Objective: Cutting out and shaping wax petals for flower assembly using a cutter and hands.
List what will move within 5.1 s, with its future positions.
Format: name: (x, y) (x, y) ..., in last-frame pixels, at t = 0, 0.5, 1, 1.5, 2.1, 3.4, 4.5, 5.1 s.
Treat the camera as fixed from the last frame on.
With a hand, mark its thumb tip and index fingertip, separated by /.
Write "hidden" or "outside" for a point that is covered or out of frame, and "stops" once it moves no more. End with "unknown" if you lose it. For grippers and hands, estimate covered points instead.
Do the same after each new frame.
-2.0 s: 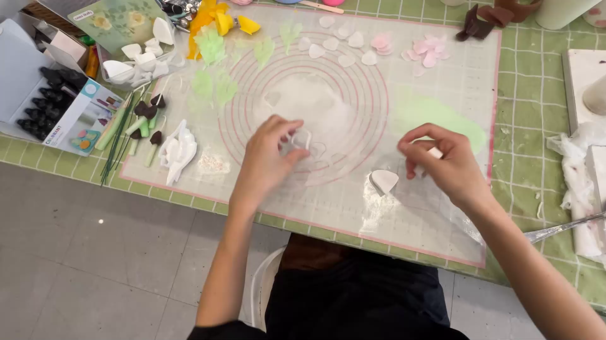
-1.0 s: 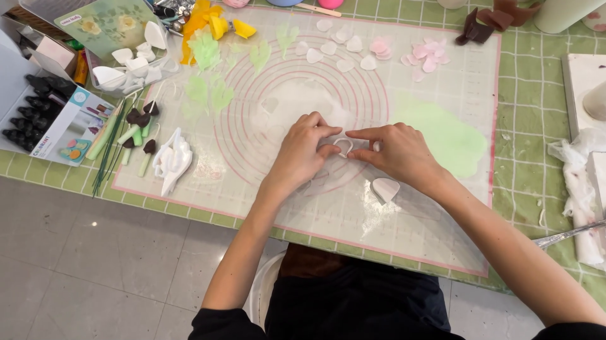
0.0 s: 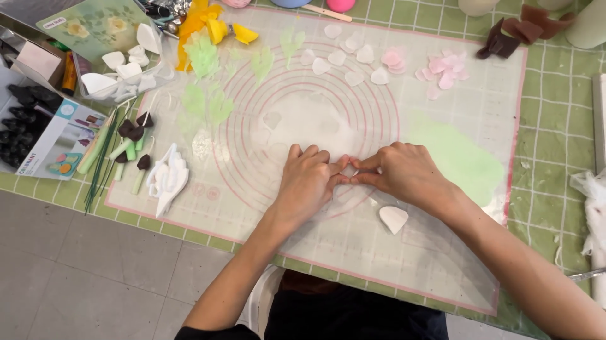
white petal outline cutter: (349, 170) (355, 175) (355, 179) (382, 186) (393, 233) (426, 244) (366, 261) (366, 261)
white concave petal veiner mold half: (393, 178) (396, 178) (392, 178) (416, 200) (446, 236) (452, 239) (395, 195) (389, 201)
thin translucent white wax petal: hidden hidden hidden (381, 184) (392, 230) (419, 200) (381, 206) (388, 199)
left hand: (345, 176)/(346, 164) (360, 189)/(354, 160) (360, 186)/(356, 167) (376, 184)/(376, 157) (395, 232)/(393, 220) (409, 221)/(414, 211) (376, 199)/(375, 197) (389, 202)/(381, 199)
right hand: (356, 182)/(357, 168) (369, 198)/(364, 152) (368, 196)/(361, 156) (384, 201)/(383, 165) (405, 234)/(396, 213) (442, 208)/(427, 210) (413, 194)/(385, 181) (403, 199)/(382, 182)

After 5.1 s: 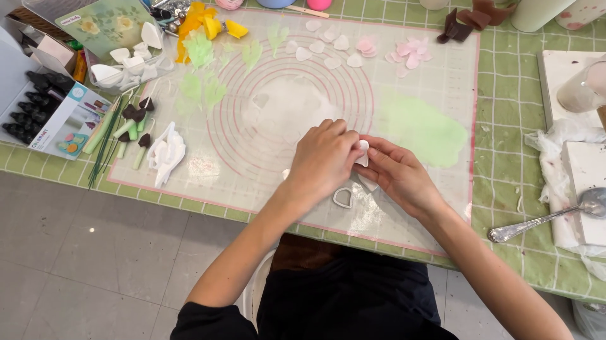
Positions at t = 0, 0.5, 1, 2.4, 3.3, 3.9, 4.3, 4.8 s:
white concave petal veiner mold half: (363, 154) (363, 154) (391, 131) (393, 144) (390, 142) (392, 143) (383, 155) (388, 162)
white flat-backed petal veiner mold half: (368, 184) (368, 184) hidden (391, 141) (378, 145) (369, 180) stops
thin translucent white wax petal: (361, 151) (362, 151) (391, 130) hidden hidden (392, 139) (382, 150) (387, 154)
left hand: (361, 151)/(354, 150) (359, 148)/(351, 139) (378, 199)/(380, 172) (391, 147)/(387, 131) (384, 145)/(380, 126) (377, 189)/(374, 166) (370, 149)/(371, 142) (369, 152)/(374, 146)
right hand: (374, 149)/(356, 139) (374, 151)/(358, 140) (410, 125)/(389, 116) (399, 141)/(389, 133) (396, 143)/(384, 134) (415, 134)/(392, 125) (405, 140)/(381, 138) (413, 145)/(379, 149)

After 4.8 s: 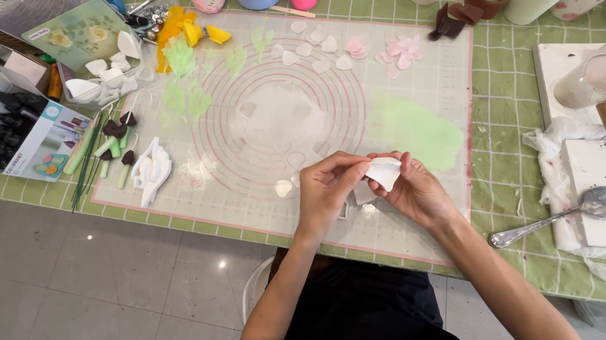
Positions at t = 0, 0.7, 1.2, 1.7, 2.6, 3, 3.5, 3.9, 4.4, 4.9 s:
white petal outline cutter: (343, 212) (343, 212) (343, 212) (343, 212) (343, 212) (343, 212) (343, 212) (343, 212) (301, 184) (299, 145)
white concave petal veiner mold half: (384, 173) (389, 171) (393, 173) (385, 177) (383, 171) (384, 169) (395, 167) (397, 165) (391, 180) (353, 150)
thin translucent white wax petal: (383, 171) (389, 170) (392, 171) (384, 176) (371, 156) (310, 22) (327, 26) (339, 29) stops
left hand: (363, 167)/(368, 160) (373, 162)/(374, 154) (383, 174)/(396, 156) (376, 176)/(387, 160) (369, 148)/(369, 144) (303, 25)/(306, 12) (344, 15)/(349, 2) (348, 191)/(350, 174) (306, 194)/(308, 168) (301, 156)/(301, 127)
right hand: (410, 155)/(374, 160) (411, 152)/(392, 157) (408, 149)/(378, 150) (400, 151)/(380, 167) (404, 147)/(376, 158) (406, 148)/(379, 156) (413, 144)/(390, 149) (404, 153)/(397, 139) (386, 162)/(377, 163) (329, 153)/(323, 140)

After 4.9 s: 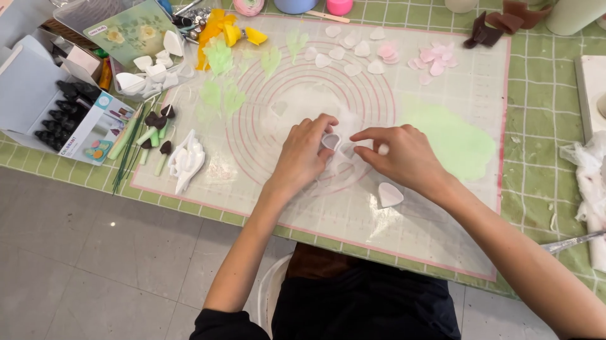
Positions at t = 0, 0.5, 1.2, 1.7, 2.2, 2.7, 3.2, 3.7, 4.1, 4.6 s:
white petal outline cutter: (330, 143) (331, 142) (332, 142) (327, 143) (328, 143) (321, 146) (306, 123) (312, 133) stops
white concave petal veiner mold half: (383, 149) (361, 142) (364, 145) (366, 147) hidden hidden hidden (346, 142) hidden hidden
left hand: (331, 153)/(334, 125) (328, 150)/(328, 133) (328, 149)/(330, 138) (330, 152)/(325, 138) (332, 156)/(329, 138) (330, 155)/(325, 143) (306, 118)/(308, 109) (309, 127)/(310, 124) (308, 129)/(308, 122) (314, 142)/(308, 130)
right hand: (359, 151)/(354, 139) (338, 151)/(340, 134) (337, 150)/(342, 143) (341, 157)/(341, 128) (344, 174)/(343, 140) (343, 175)/(343, 139) (348, 162)/(347, 135) (326, 147)/(322, 127) (329, 135)/(318, 126) (334, 136)/(321, 133)

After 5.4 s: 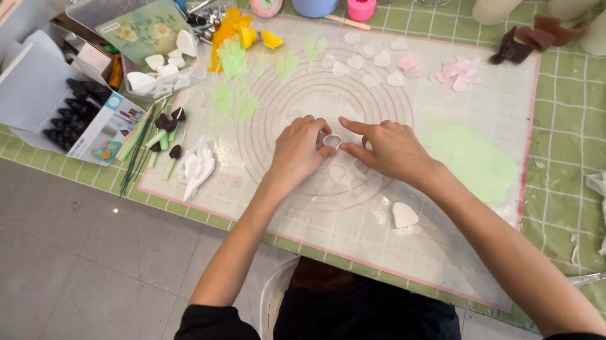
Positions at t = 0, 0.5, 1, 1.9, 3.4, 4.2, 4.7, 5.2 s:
white petal outline cutter: (331, 142) (332, 142) (330, 142) (302, 137) (310, 139) (313, 139) (311, 137) (317, 139)
left hand: (333, 152)/(328, 133) (334, 154)/(336, 135) (333, 155)/(335, 136) (308, 145)/(307, 129) (302, 132)/(304, 122) (310, 141)/(315, 128) (315, 144)/(311, 128) (321, 148)/(311, 135)
right hand: (344, 149)/(341, 122) (343, 166)/(342, 132) (342, 164)/(339, 133) (338, 156)/(332, 130) (335, 157)/(329, 135) (333, 158)/(328, 136) (337, 151)/(320, 135) (337, 144)/(332, 151)

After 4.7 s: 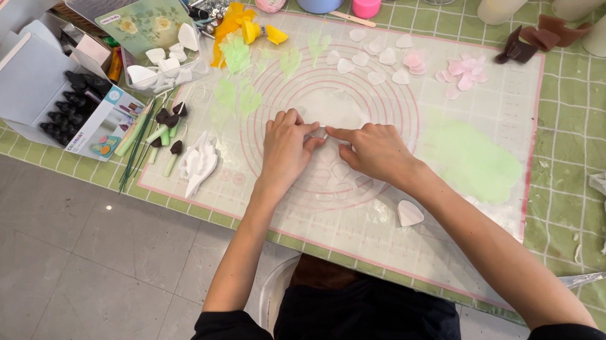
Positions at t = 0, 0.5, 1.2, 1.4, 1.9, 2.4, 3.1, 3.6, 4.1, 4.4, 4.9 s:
white petal outline cutter: (319, 133) (325, 135) (323, 137) (322, 136) (319, 132) (341, 136) (416, 211) (407, 215) (381, 239) stops
white concave petal veiner mold half: hidden hidden hidden hidden hidden (378, 150) (463, 214) (468, 212) (453, 211) (447, 215) (426, 181)
thin translucent white wax petal: hidden hidden hidden hidden (319, 132) (342, 136) (415, 209) (414, 209) (421, 182) (417, 186) (409, 175)
left hand: (323, 140)/(318, 124) (328, 145)/(319, 131) (327, 149)/(326, 129) (327, 147)/(324, 129) (326, 141)/(322, 123) (332, 136)/(336, 112) (417, 210)/(414, 198) (410, 210)/(401, 199) (379, 228)/(389, 222) (390, 218)/(397, 210) (404, 175)/(406, 168)
right hand: (345, 147)/(327, 131) (344, 141)/(339, 148) (362, 130)/(337, 121) (364, 130)/(338, 122) (362, 130)/(337, 120) (345, 154)/(336, 118) (423, 220)/(413, 191) (425, 206)/(416, 196) (440, 181)/(426, 183) (436, 185)/(422, 188) (448, 165)/(412, 160)

